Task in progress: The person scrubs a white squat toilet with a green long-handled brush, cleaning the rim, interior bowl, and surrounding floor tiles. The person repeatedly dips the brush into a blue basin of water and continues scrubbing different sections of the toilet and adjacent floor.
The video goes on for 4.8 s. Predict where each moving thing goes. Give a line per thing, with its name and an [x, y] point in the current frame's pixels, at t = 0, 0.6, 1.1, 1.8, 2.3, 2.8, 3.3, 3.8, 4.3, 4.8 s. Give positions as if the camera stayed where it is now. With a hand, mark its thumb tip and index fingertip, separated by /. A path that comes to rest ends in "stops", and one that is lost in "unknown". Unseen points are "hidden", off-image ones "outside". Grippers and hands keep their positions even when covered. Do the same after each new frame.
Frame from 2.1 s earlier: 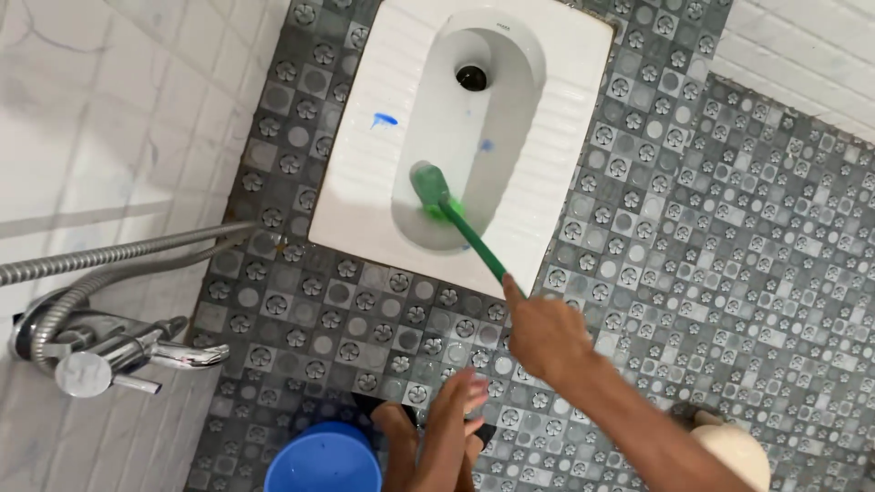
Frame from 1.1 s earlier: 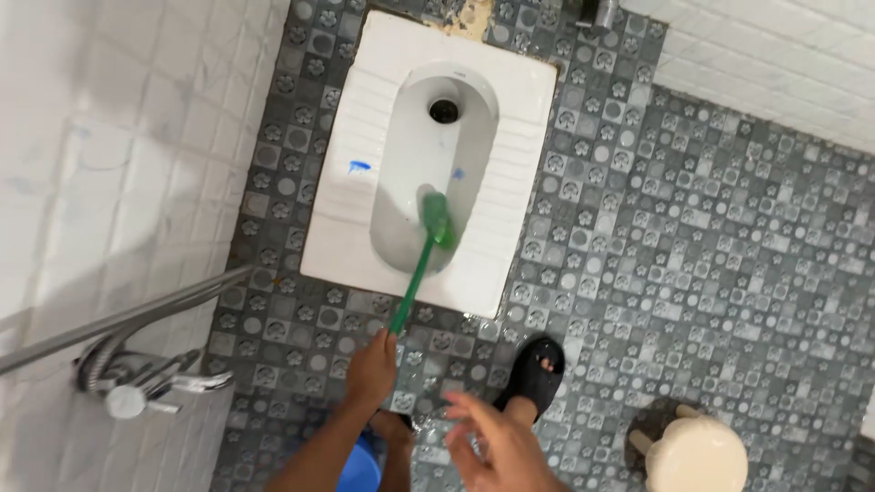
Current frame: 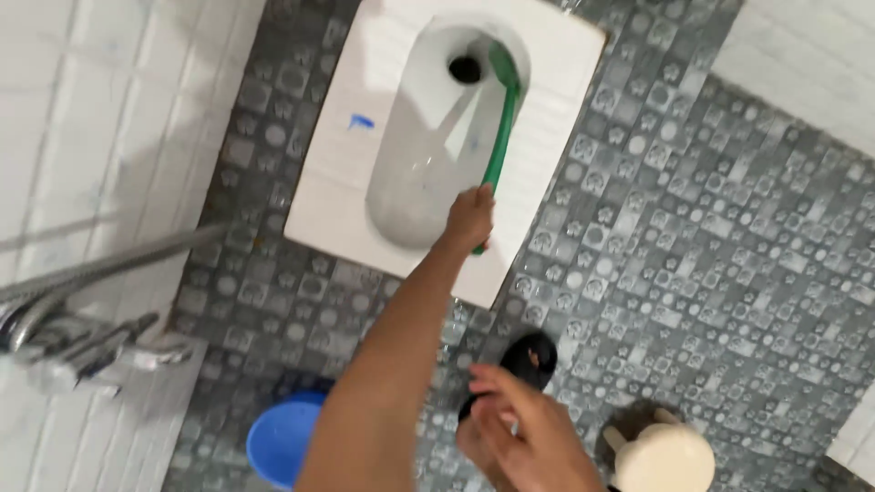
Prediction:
green long-handled toilet brush: [500, 145] [471, 186] [436, 185] [472, 173] [457, 187] [440, 235] [446, 275] [404, 274] [340, 310] [357, 341]
left hand: [473, 210]/[478, 231] [437, 237]/[429, 246] [420, 240]/[415, 245] [439, 224]/[434, 231] [417, 232]/[411, 234] [397, 287]/[392, 292] [409, 331]/[403, 329] [367, 329]/[357, 332] [296, 398]/[276, 392] [329, 416]/[309, 419]
right hand: [487, 434]/[475, 390] [479, 435]/[465, 390] [478, 445]/[465, 392] [489, 455]/[477, 401] [490, 458]/[482, 399] [480, 454]/[472, 406] [476, 458]/[467, 404] [471, 460]/[463, 404] [468, 461]/[462, 406] [461, 470]/[453, 419]

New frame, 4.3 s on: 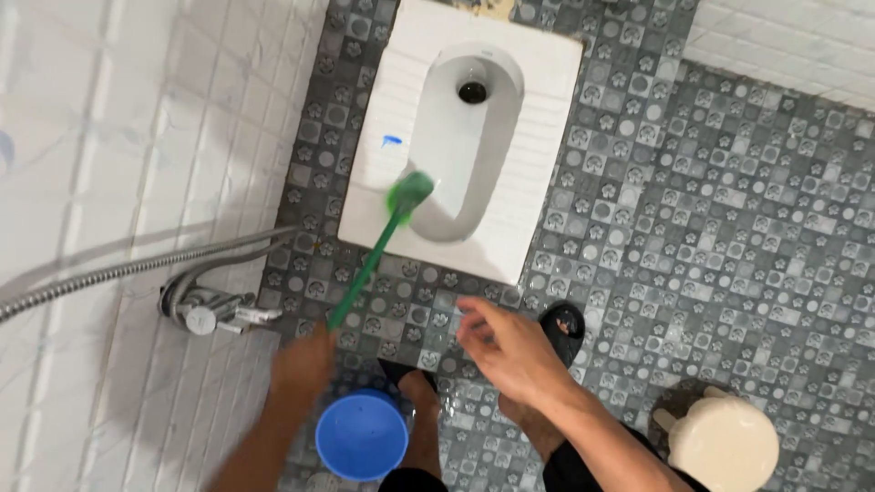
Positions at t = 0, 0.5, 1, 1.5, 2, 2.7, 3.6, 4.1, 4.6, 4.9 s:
green long-handled toilet brush: [368, 269] [383, 292] [411, 287] [401, 325] [405, 298] [417, 313] [429, 179] [468, 206] [443, 225] [492, 105]
left hand: [336, 339]/[320, 337] [363, 351]/[348, 357] [404, 356]/[396, 341] [390, 409]/[404, 433] [401, 377]/[414, 392] [419, 403]/[441, 428] [454, 297]/[461, 291] [446, 261]/[447, 252] [449, 246]/[432, 227] [443, 251]/[416, 231]
right hand: [464, 343]/[460, 310] [459, 352]/[454, 322] [425, 335]/[418, 342] [410, 344]/[400, 358] [405, 320]/[407, 330] [420, 350]/[429, 354] [482, 194]/[494, 189] [526, 197]/[534, 193] [501, 208]/[505, 200] [517, 139]/[529, 138]

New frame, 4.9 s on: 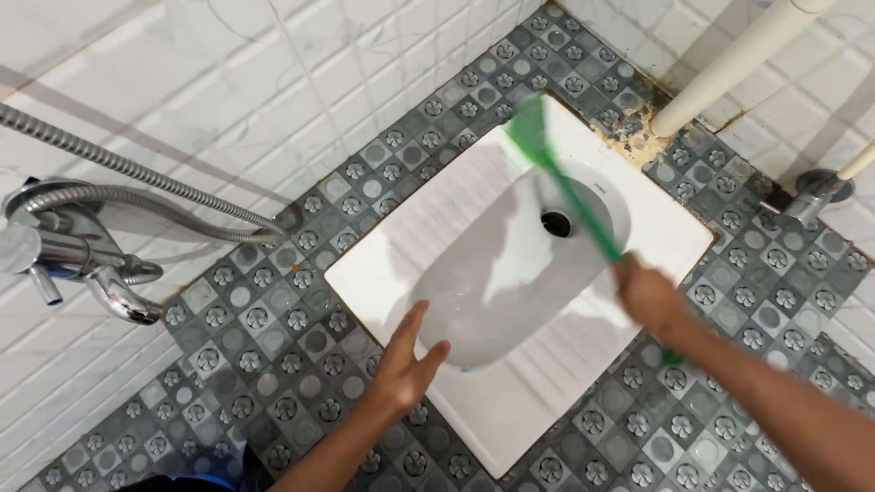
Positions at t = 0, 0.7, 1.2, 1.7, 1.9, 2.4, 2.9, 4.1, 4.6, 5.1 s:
green long-handled toilet brush: [591, 221] [459, 317] [454, 315] [492, 236] [439, 280] [439, 329] [483, 309] [601, 203] [609, 175] [629, 159]
left hand: [444, 347]/[426, 303] [454, 355]/[441, 309] [460, 353]/[449, 310] [454, 355]/[450, 319] [454, 350]/[450, 317] [451, 347]/[447, 311] [471, 346]/[467, 309] [482, 350]/[479, 315] [477, 349]/[476, 317] [484, 349]/[482, 317]
right hand: [604, 272]/[614, 282] [541, 326]/[547, 315] [537, 334]/[539, 321] [534, 286]/[538, 278] [509, 319]/[510, 304] [505, 331]/[511, 316] [572, 341]/[576, 331] [639, 253]/[654, 261] [644, 213]/[659, 222] [642, 208]/[657, 217]

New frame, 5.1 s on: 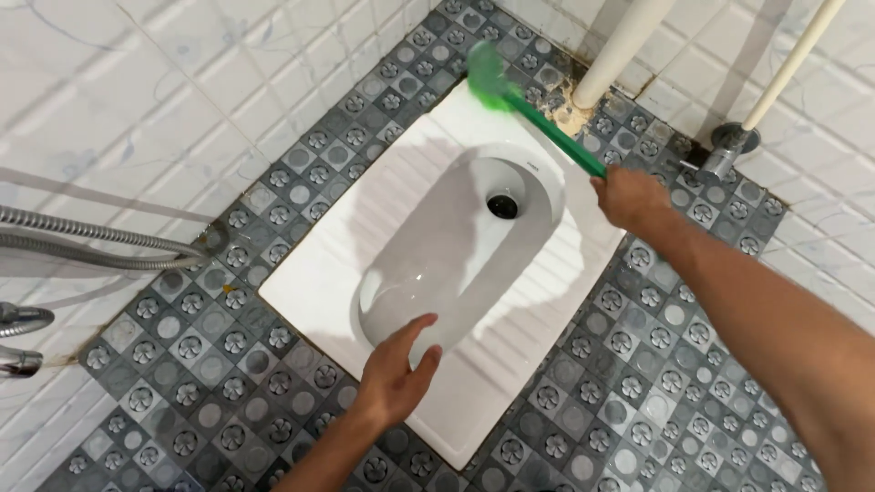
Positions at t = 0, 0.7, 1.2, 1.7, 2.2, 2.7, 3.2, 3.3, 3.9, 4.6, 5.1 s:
green long-handled toilet brush: [561, 138] [469, 218] [457, 208] [550, 231] [517, 238] [513, 237] [490, 253] [469, 244] [477, 212] [550, 248] [655, 166]
left hand: [433, 348]/[430, 316] [446, 319]/[435, 291] [435, 310]/[435, 286] [440, 321]/[427, 279] [433, 312]/[432, 298] [463, 341]/[457, 327] [419, 320]/[396, 320] [415, 312]/[389, 308] [442, 314]/[423, 282] [500, 410]/[481, 350] [471, 392]/[465, 357]
right hand: [579, 186]/[595, 193] [458, 255]/[460, 268] [439, 280]/[424, 270] [461, 274]/[483, 276] [435, 282]/[457, 285] [445, 296]/[475, 302] [444, 302]/[437, 260] [463, 274]/[468, 233] [463, 219]/[459, 230] [538, 260]/[535, 259] [641, 178]/[658, 154]

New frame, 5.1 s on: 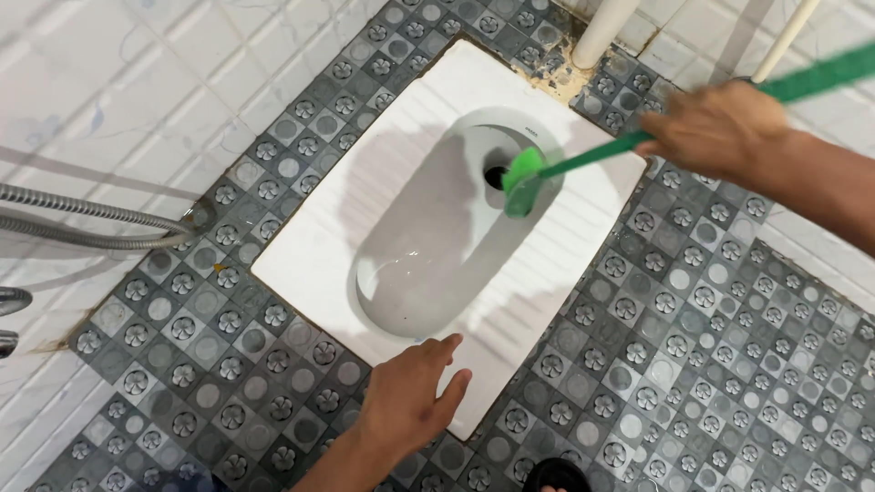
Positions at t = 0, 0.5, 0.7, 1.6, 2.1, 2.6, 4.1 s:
green long-handled toilet brush: [654, 134] [625, 111] [588, 216] [555, 227] [552, 175] [525, 182] [432, 198]
left hand: [461, 373]/[455, 337] [474, 371]/[468, 334] [466, 372]/[460, 337] [471, 373]/[464, 336] [452, 373]/[446, 339] [450, 372]/[444, 339] [421, 334]/[403, 305]
right hand: [639, 147]/[657, 121] [642, 133]/[643, 125] [577, 211]/[612, 222] [573, 221]/[547, 211] [577, 188]/[579, 182] [526, 188]/[518, 193] [418, 213]/[413, 220]

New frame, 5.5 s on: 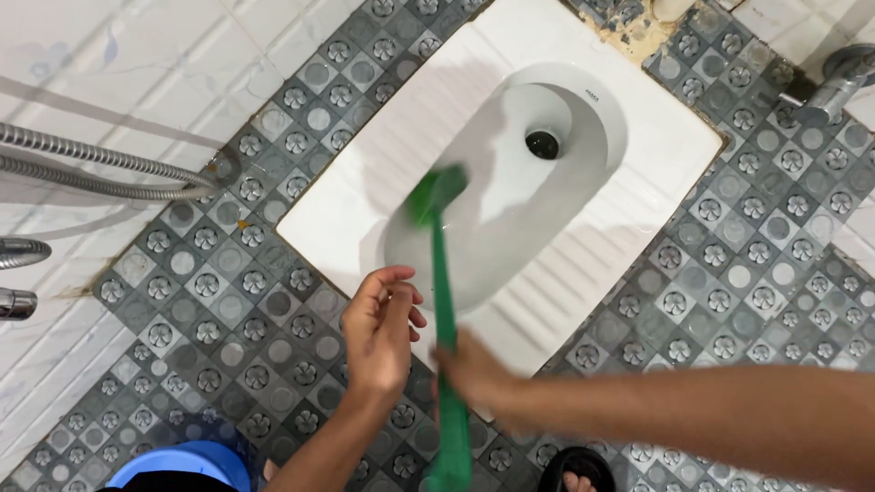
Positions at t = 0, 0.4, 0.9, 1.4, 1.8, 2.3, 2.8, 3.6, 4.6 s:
green long-handled toilet brush: [444, 307] [458, 262] [458, 271] [460, 291] [511, 228] [495, 253] [469, 255] [507, 238] [535, 216]
left hand: [404, 295]/[415, 277] [408, 303]/[421, 284] [418, 309]/[433, 291] [420, 313]/[432, 297] [437, 325]/[445, 301] [460, 333]/[445, 311] [448, 321]/[430, 308] [424, 330]/[430, 338] [414, 329]/[428, 336]
right hand: [439, 324]/[439, 334] [447, 282]/[447, 298] [445, 278]/[446, 295] [457, 313]/[457, 326] [490, 267]/[489, 266] [485, 266]/[481, 273] [484, 269]/[483, 241] [460, 287]/[469, 284] [486, 278]/[501, 266]

